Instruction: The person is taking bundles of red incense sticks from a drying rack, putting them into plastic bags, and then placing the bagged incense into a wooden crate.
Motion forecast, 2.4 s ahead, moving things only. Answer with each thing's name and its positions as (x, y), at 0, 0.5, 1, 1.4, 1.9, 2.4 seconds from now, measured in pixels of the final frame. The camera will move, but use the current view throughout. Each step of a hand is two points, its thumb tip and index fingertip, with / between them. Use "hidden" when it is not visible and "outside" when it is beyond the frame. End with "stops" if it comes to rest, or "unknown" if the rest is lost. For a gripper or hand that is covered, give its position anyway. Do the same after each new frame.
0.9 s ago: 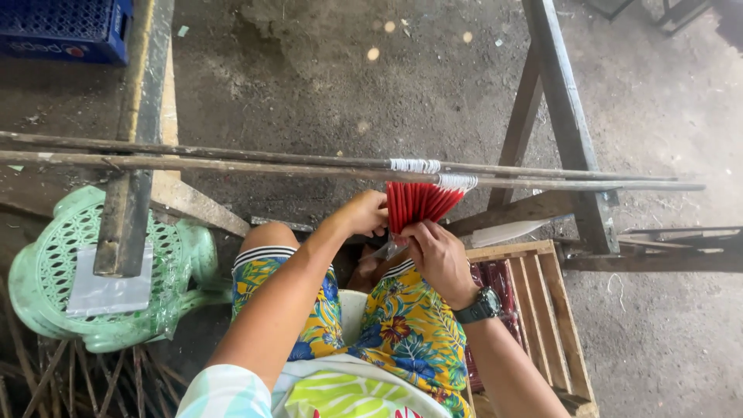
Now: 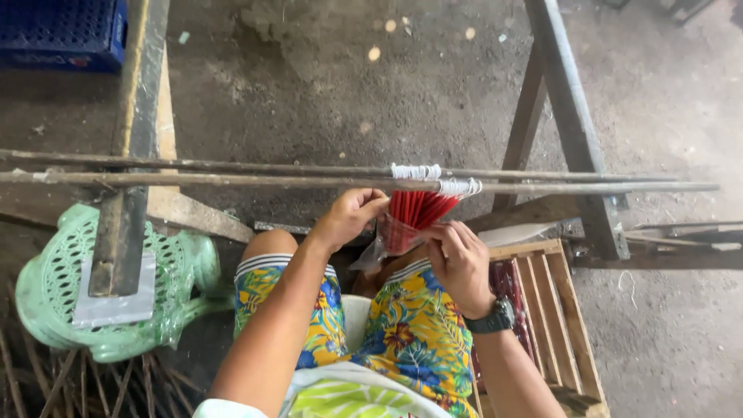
bundle of red incense sticks: (416, 212) (410, 205) (416, 224) (421, 238) (435, 259) outside
clear plastic bag: (391, 242) (405, 218) (405, 250) (411, 265) (428, 284) outside
pair of long wooden rods: (354, 176) (354, 176) (354, 176) (354, 176) (332, 176) outside
left hand: (387, 199)/(389, 207) (429, 235)/(411, 219) (419, 233)/(411, 225) (408, 237)/(398, 215) (354, 204)/(335, 178) outside
right hand: (428, 235)/(420, 236) (426, 213)/(417, 211) (414, 246)/(421, 212) (428, 212)/(422, 216) (459, 211)/(450, 221) (410, 409)/outside

